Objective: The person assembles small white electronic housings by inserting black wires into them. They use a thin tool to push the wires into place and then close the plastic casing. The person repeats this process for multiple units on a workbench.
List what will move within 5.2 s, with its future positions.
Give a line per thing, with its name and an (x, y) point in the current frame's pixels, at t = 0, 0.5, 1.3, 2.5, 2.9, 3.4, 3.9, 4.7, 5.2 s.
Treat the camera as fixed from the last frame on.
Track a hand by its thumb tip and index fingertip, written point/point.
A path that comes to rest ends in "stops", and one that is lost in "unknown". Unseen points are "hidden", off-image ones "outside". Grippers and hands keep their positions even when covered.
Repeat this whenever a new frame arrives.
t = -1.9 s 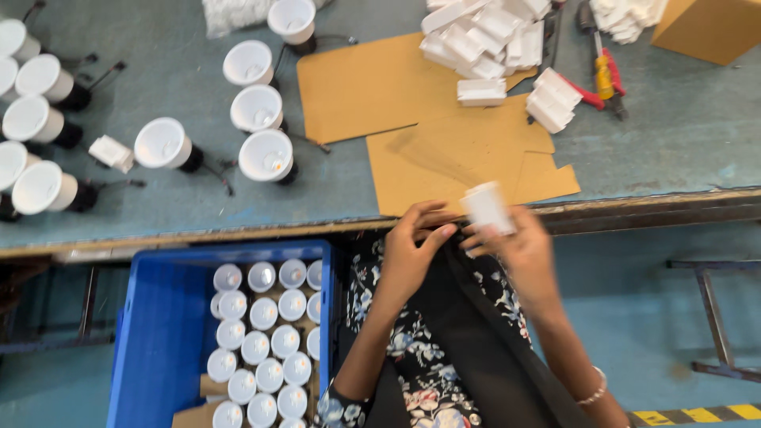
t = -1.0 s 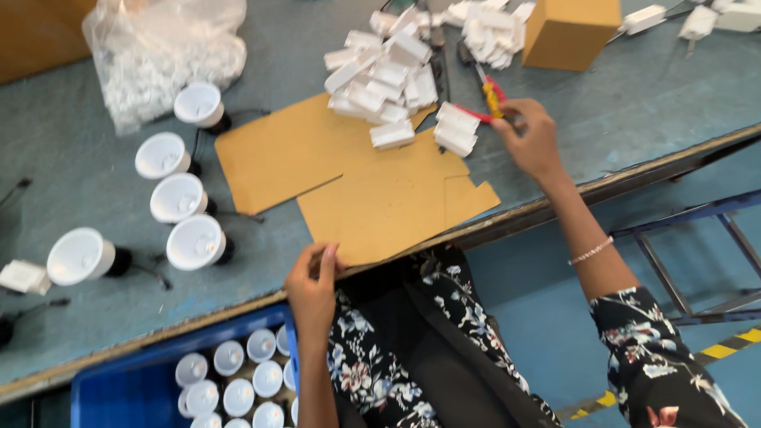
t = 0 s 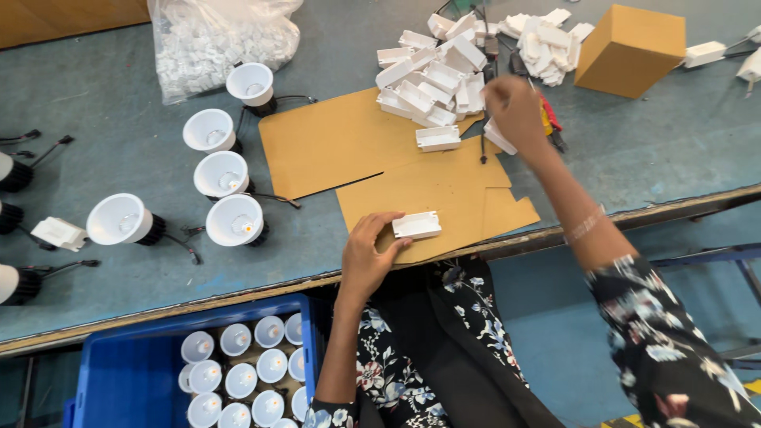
black wired driver module: (491, 45) (496, 25) (416, 214) (399, 238) (399, 239) (410, 236) stops
left hand: (410, 241)/(400, 215) (406, 242)/(394, 219) (375, 234)/(369, 217) (371, 236)/(368, 235) (371, 236)/(368, 235) (403, 246)/(404, 231) (406, 247)/(403, 232) (384, 236)/(376, 224) (392, 237)/(373, 220)
right hand: (482, 104)/(481, 99) (509, 33)/(512, 32) (472, 210)/(451, 207) (456, 234)/(413, 227) (453, 238)/(409, 231) (447, 232)/(417, 219) (440, 228)/(436, 216) (435, 254)/(424, 237) (542, 51)/(542, 44)

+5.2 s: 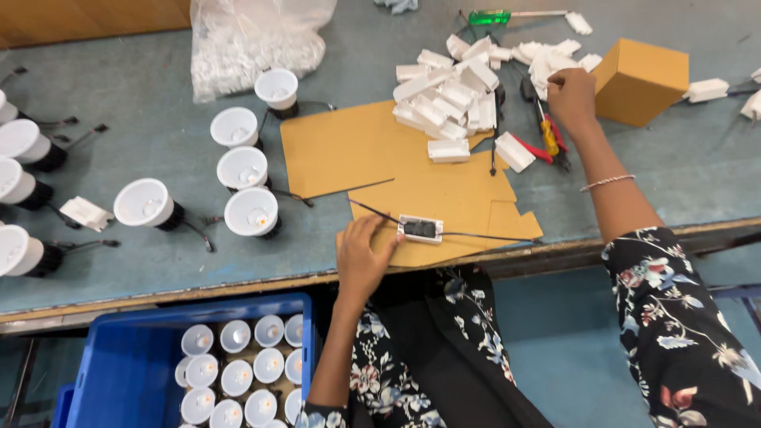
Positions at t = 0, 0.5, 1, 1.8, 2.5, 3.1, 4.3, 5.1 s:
flat white housing lid: hidden hidden hidden (454, 190) (458, 192) (462, 191) (456, 189) (433, 224)
left hand: (401, 235)/(385, 218) (402, 247)/(380, 239) (402, 242)/(381, 234) (399, 237)/(381, 241) (399, 239)/(381, 241) (404, 244)/(387, 214) (403, 241)/(386, 216) (387, 236)/(377, 218)
right hand: (549, 83)/(549, 77) (522, 74)/(545, 79) (527, 68)/(530, 60) (463, 204)/(453, 185) (466, 202)/(454, 184) (467, 199)/(458, 180) (462, 197)/(454, 180) (432, 239)/(435, 209)

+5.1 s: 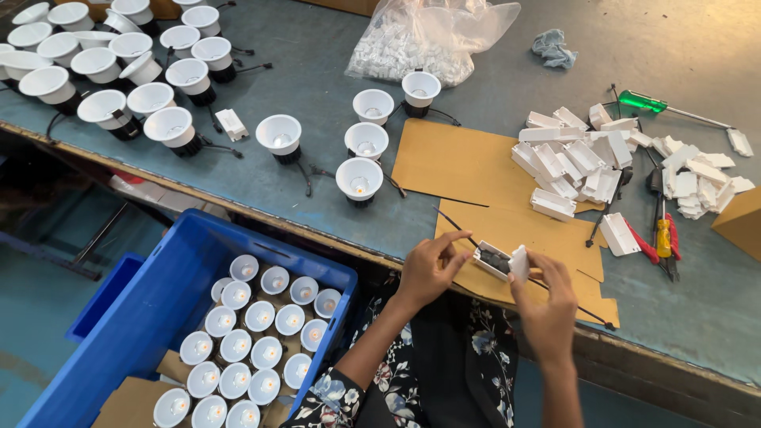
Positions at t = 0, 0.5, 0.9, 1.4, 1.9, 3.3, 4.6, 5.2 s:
white plastic housing base: (493, 262) (493, 262) (493, 262) (493, 262) (490, 255) (484, 264) (470, 270) (474, 270)
flat white housing lid: (518, 265) (524, 266) (527, 243) (493, 253) (493, 246) (485, 259) (473, 266) (476, 265)
left hand: (469, 255)/(468, 234) (460, 254)/(454, 250) (457, 241)/(446, 242) (458, 246)/(452, 246) (473, 265)/(466, 236) (479, 272)/(463, 248) (460, 268)/(462, 255) (468, 266)/(470, 256)
right hand: (510, 279)/(526, 253) (515, 277)/(532, 255) (524, 259)/(531, 235) (494, 265)/(490, 244) (498, 259)/(492, 238) (499, 269)/(492, 253) (472, 287)/(477, 273) (472, 280)/(482, 273)

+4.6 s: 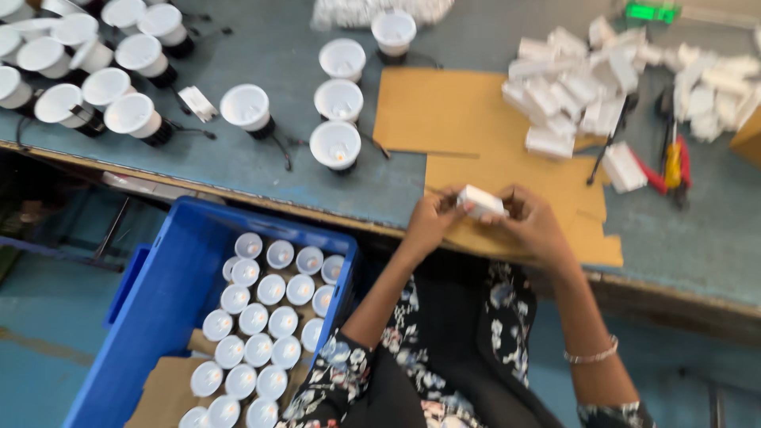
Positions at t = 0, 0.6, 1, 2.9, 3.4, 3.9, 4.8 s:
white plastic housing base: (480, 203) (488, 201) (497, 205) hidden hidden hidden outside
white plastic housing base: (549, 143) (549, 143) (549, 143) (549, 143) (549, 143) (549, 143) (523, 199)
left hand: (470, 203)/(471, 189) (477, 199)/(478, 189) (479, 208)/(479, 195) (476, 208)/(476, 200) (470, 213)/(462, 201) (442, 293)/(436, 283) (483, 226)/(484, 189)

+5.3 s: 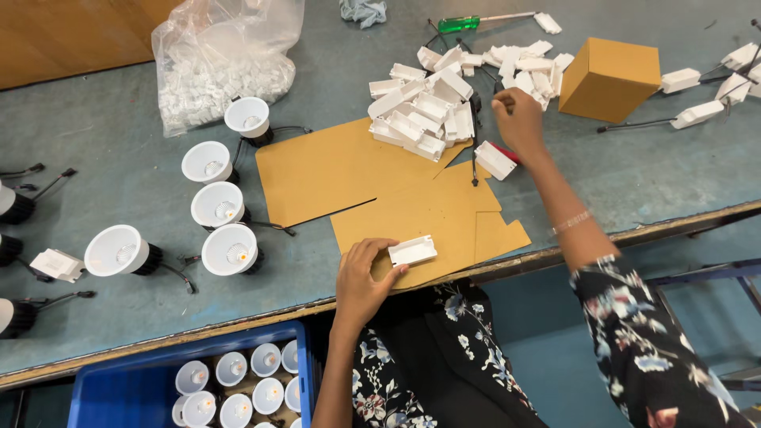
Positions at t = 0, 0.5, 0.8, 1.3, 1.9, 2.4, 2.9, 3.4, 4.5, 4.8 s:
white plastic housing base: (413, 251) (409, 253) (401, 258) (401, 258) (398, 256) (403, 257) (406, 257) (405, 261) (393, 262) (393, 261)
black wired driver module: (476, 103) (499, 94) (552, 69) (389, 253) (389, 258) (393, 259) (400, 259) (396, 263) (386, 263) (387, 261)
left hand: (405, 267)/(393, 246) (402, 268)/(391, 248) (397, 262)/(385, 235) (345, 251)/(349, 242) (361, 259)/(365, 251) (389, 269)/(381, 249) (392, 266)/(391, 255) (390, 271)/(386, 258) (368, 257)/(363, 256) (372, 254)/(369, 260)
right hand: (494, 104)/(494, 101) (503, 84)/(503, 94) (560, 69)/(555, 72) (404, 258)/(395, 244) (408, 264)/(403, 256) (414, 260)/(399, 257) (438, 265)/(438, 258) (426, 258)/(432, 255) (398, 273)/(390, 264) (400, 273)/(394, 262)

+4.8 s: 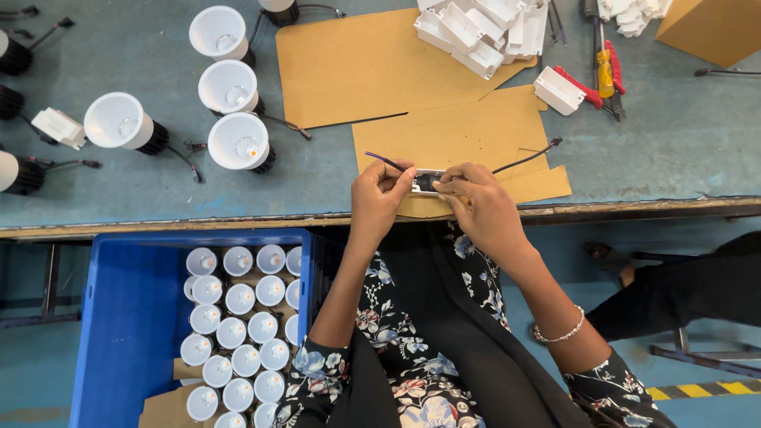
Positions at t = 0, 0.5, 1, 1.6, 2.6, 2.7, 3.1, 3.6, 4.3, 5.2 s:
white plastic housing base: (430, 183) (443, 183) (445, 177) (447, 177) (445, 185) (444, 184) (442, 186) (442, 192) (440, 179) (427, 172)
flat white housing lid: hidden hidden hidden (523, 73) (440, 179) (439, 179) (437, 178) (439, 185) (438, 184) (427, 181)
left hand: (412, 171)/(408, 177) (432, 195)/(420, 156) (428, 190)/(418, 155) (428, 193)/(419, 158) (427, 195)/(417, 167) (427, 195)/(416, 167) (426, 194)/(415, 169) (422, 183)/(416, 175) (420, 187)/(422, 172) (416, 183)/(412, 166)
right hand: (441, 196)/(436, 184) (547, 97)/(533, 89) outside (542, 92)/(539, 67) (455, 193)/(442, 173) (455, 193)/(443, 174) (453, 190)/(445, 168) (455, 193)/(450, 175) (439, 191)/(440, 172) (435, 189)/(437, 164)

